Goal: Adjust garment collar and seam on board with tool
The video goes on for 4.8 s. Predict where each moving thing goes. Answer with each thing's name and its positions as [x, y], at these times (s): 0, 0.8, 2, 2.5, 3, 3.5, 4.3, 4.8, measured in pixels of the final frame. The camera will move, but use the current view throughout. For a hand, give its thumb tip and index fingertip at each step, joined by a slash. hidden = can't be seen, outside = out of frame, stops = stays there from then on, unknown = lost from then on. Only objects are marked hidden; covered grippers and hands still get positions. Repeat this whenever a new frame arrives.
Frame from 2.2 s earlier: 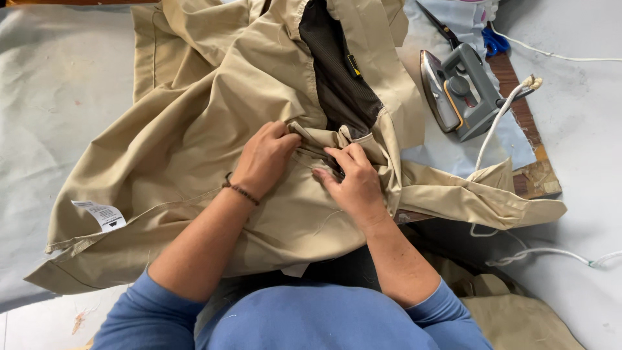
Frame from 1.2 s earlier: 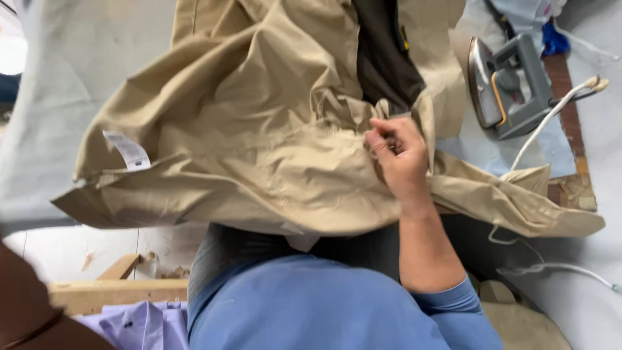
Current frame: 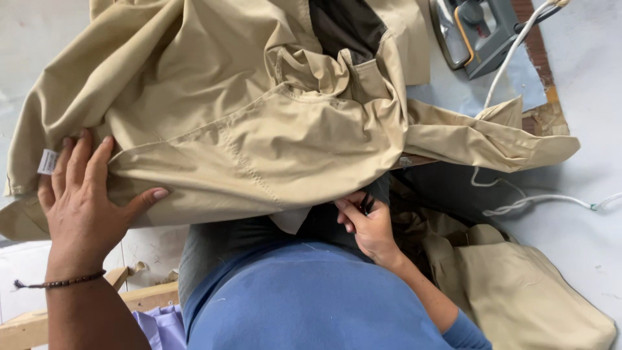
khaki shirt with dark yoke lining: [248, 97] [270, 75] [228, 64] [196, 67] [199, 73] [197, 77] [190, 70] [201, 58]
small black thread snips: [365, 203] [376, 193] [343, 88] [350, 71] [298, 120] [264, 136] [297, 126] [314, 111]
left hand: [163, 199]/[106, 143] [293, 124]/[274, 82] unknown
right hand: [340, 205]/[340, 207] [347, 196]/[352, 205] [332, 86]/[343, 87] [329, 78]/[349, 69] [291, 134]/[282, 106] [265, 145]/[264, 138] [285, 139]/[286, 126] [303, 120]/[311, 112]

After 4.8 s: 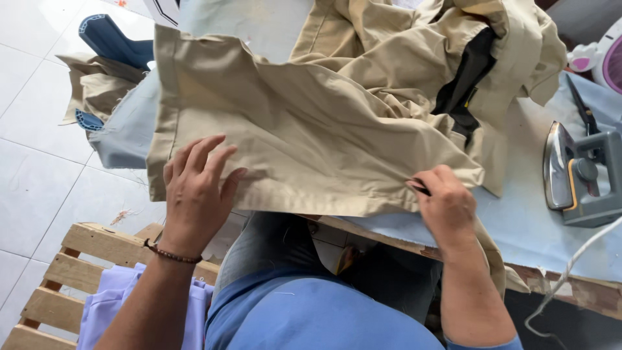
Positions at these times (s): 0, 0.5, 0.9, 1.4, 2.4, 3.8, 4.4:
khaki shirt with dark yoke lining: [345, 107] [343, 113] [356, 113] [346, 116] [373, 131] [377, 130] [372, 126]
small black thread snips: [421, 188] [440, 189] [442, 187] [443, 190] [349, 222] [362, 259] [445, 194]
left hand: [245, 174]/[237, 159] [221, 123]/[218, 126] [203, 101]/[203, 94] [164, 177]/[155, 192] [319, 220]/[322, 218] [290, 235]/[283, 237] [179, 141]/[188, 132]
right hand: [408, 190]/[417, 187] [420, 190]/[431, 187] [422, 190]/[431, 189] [425, 190]/[431, 193] [337, 233]/[343, 212] [343, 257]/[339, 259] [440, 190]/[445, 193]

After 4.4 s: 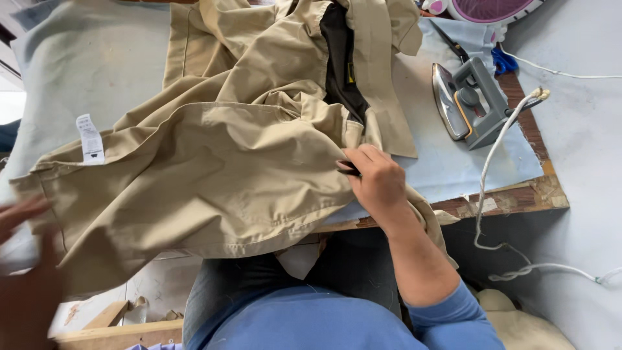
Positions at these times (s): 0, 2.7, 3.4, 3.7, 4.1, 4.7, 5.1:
khaki shirt with dark yoke lining: [258, 131] [287, 138] [270, 153] [275, 156] [251, 131] [242, 137] [240, 136]
small black thread snips: [348, 168] hidden [352, 121] [344, 98] [360, 103] [343, 101] [331, 99]
left hand: [42, 225]/[48, 211] outside [290, 103]/[283, 100] [311, 104]/[310, 97] [326, 111]/[324, 104] [314, 98]/[310, 100] [319, 89]/[313, 91]
right hand: [343, 166]/[348, 167] [439, 46]/[437, 36] [348, 111]/[339, 108] [342, 102]/[336, 96] [348, 103]/[342, 98] [343, 98]/[342, 91] [323, 107]/[324, 98]

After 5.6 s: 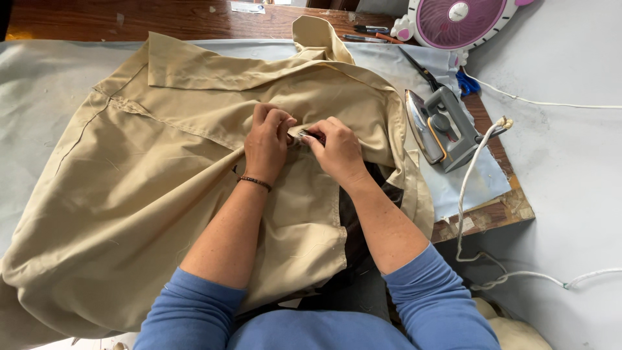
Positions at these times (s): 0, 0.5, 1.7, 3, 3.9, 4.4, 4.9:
khaki shirt with dark yoke lining: [222, 175] [226, 169] [257, 169] [280, 185] [237, 163] [221, 188] [206, 176]
small black thread snips: [313, 136] [351, 126] [451, 140] [413, 165] [580, 252] [249, 130] [203, 134]
left hand: [294, 123]/[289, 128] [317, 166]/[318, 163] [162, 112]/[98, 105] [305, 155]/[309, 144] [313, 159]/[317, 148] [146, 129]/[131, 113] [78, 98]/[81, 99]
right hand: [307, 145]/[311, 138] [335, 123]/[336, 122] [434, 136]/[430, 137] [393, 164]/[398, 160] [558, 228]/[575, 224] [230, 138]/[228, 132] [191, 139]/[197, 136]

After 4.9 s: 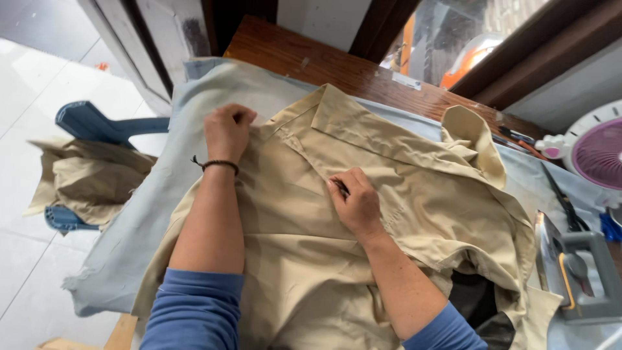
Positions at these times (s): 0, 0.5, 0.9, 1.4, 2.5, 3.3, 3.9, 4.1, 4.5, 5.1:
khaki shirt with dark yoke lining: [326, 224] [316, 219] [316, 219] [316, 219] [316, 219] [333, 214] [333, 210] [334, 212] [336, 215] [342, 204]
small black thread snips: [341, 187] [333, 171] [289, 127] [298, 124] [286, 122] [360, 131] [422, 103] [423, 102] [399, 111] [327, 104]
left hand: [253, 118]/[255, 120] [235, 89]/[236, 93] [247, 89]/[248, 90] [270, 112]/[267, 114] [244, 100]/[247, 106] [279, 137]/[270, 123] [275, 129]/[277, 111] [291, 134]/[296, 122] [303, 119]/[299, 116] [293, 92]/[290, 99]
right hand: [330, 187]/[335, 186] [322, 176]/[325, 159] [281, 135]/[288, 129] [293, 129]/[295, 130] [285, 127]/[289, 124] [346, 142]/[352, 132] [406, 95]/[407, 99] [406, 95]/[407, 99] [388, 104]/[389, 104] [317, 106]/[320, 101]

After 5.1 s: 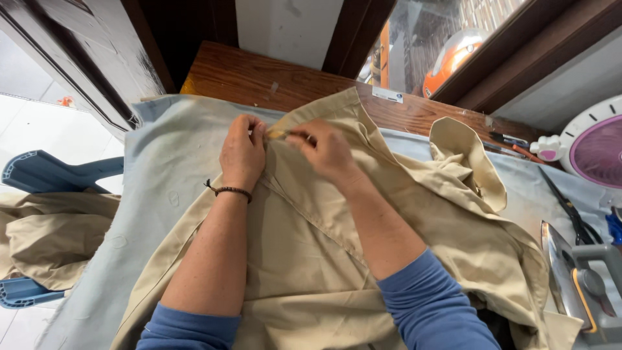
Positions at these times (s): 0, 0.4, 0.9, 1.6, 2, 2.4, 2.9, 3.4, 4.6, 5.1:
khaki shirt with dark yoke lining: [330, 248] [324, 249] [337, 276] outside [360, 339] [364, 337] [364, 337] [364, 337] [362, 319] [382, 301]
small black thread snips: [301, 137] [276, 143] [358, 266] outside outside [392, 340] [428, 317] outside outside outside
left hand: [262, 128]/[259, 135] [266, 129]/[260, 135] [280, 144]/[269, 142] outside [259, 314]/[250, 317] [148, 321]/[162, 327] [355, 303]/[354, 297] [229, 314]/[218, 277] [419, 264]/[421, 230] [418, 200]/[403, 200]
right hand: [290, 141]/[293, 134] [278, 147]/[281, 147] [355, 274]/[359, 268] outside outside [371, 344]/[363, 338] [403, 310]/[397, 309] outside outside outside

